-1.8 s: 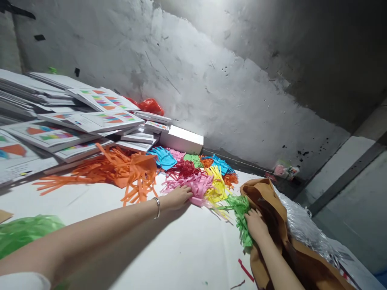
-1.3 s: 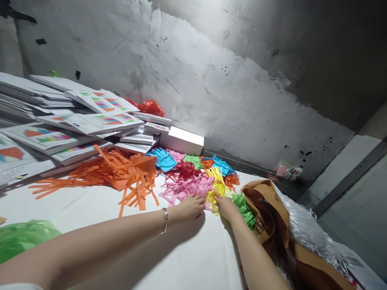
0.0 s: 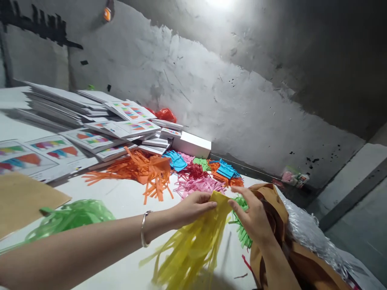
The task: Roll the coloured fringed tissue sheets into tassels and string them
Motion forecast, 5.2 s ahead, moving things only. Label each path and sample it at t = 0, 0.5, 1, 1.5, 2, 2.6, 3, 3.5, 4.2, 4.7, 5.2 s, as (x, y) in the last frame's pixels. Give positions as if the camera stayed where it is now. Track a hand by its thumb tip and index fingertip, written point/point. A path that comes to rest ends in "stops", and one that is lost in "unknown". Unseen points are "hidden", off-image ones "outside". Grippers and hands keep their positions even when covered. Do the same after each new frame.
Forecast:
folded yellow fringed tissue stack: (198, 238) (187, 285) outside outside outside outside outside outside (177, 285) (215, 160) (225, 192)
yellow fringed tissue sheet: hidden hidden hidden hidden hidden hidden hidden hidden outside (202, 282) (199, 281)
left hand: (223, 205)/(225, 209) (170, 241)/(178, 224) (196, 252)/(189, 270) (183, 274)/(180, 282) (177, 266)/(164, 289) (180, 270)/outside (179, 276)/(170, 289) (173, 286)/(181, 280) (176, 225)/(171, 224) (227, 147)/(225, 146) (235, 226)/(237, 215)
right hand: (230, 199)/(229, 187) (228, 241)/(226, 237) (207, 252)/(204, 244) (185, 276)/(188, 267) (187, 282)/(183, 278) (187, 280)/outside (181, 281)/outside (190, 284)/(181, 289) (238, 272)/(236, 281) outside outside/(229, 289)

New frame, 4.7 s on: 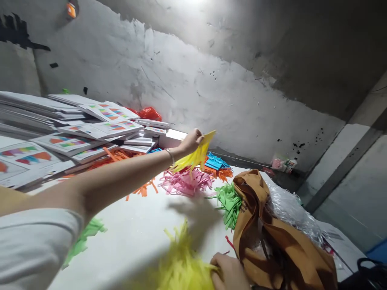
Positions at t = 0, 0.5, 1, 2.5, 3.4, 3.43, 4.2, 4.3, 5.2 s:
folded yellow fringed tissue stack: (197, 153) (210, 184) stops
yellow fringed tissue sheet: (183, 266) (178, 265) (168, 289) outside (191, 255) (188, 257) outside outside outside
left hand: (204, 139)/(202, 138) (215, 212)/(218, 202) (169, 255)/(181, 253) (144, 240)/(146, 253) outside outside/(153, 284) outside outside outside
right hand: (220, 274)/(211, 272) (215, 269)/(207, 267) (212, 262)/(200, 248) (177, 267)/(174, 246) (242, 244)/(229, 224) (244, 249)/(229, 227) outside outside outside

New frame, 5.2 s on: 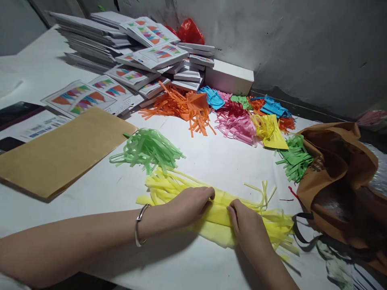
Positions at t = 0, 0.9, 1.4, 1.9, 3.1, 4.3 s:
left hand: (207, 202)/(211, 203) (201, 193)/(208, 197) (215, 208)/(212, 211) (208, 200)/(201, 205) (206, 200)/(203, 206) (211, 206)/(209, 209)
right hand: (230, 207)/(231, 215) (238, 204)/(231, 202) (227, 219)/(222, 222) (233, 208)/(233, 216) (235, 211)/(231, 217) (232, 215)/(223, 220)

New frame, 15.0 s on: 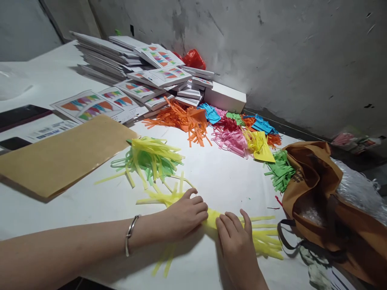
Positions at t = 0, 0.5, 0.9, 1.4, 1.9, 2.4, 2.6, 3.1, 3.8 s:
yellow fringed tissue sheet: (213, 219) (211, 218) (207, 216) (203, 214) (208, 223) (207, 225) (209, 225) stops
left hand: (199, 220)/(201, 221) (198, 207)/(192, 213) (197, 208)/(191, 213) (171, 189)/(182, 184) (197, 218)/(194, 224) (194, 216)/(190, 225) (193, 215)/(189, 224) (195, 210)/(194, 215) (199, 214)/(197, 219)
right hand: (225, 228)/(214, 221) (228, 218)/(225, 228) (221, 222)/(214, 223) (221, 223)/(210, 224) (219, 227)/(214, 232) (225, 233)/(215, 227) (228, 234)/(220, 232) (224, 225)/(217, 223) (226, 227)/(217, 231)

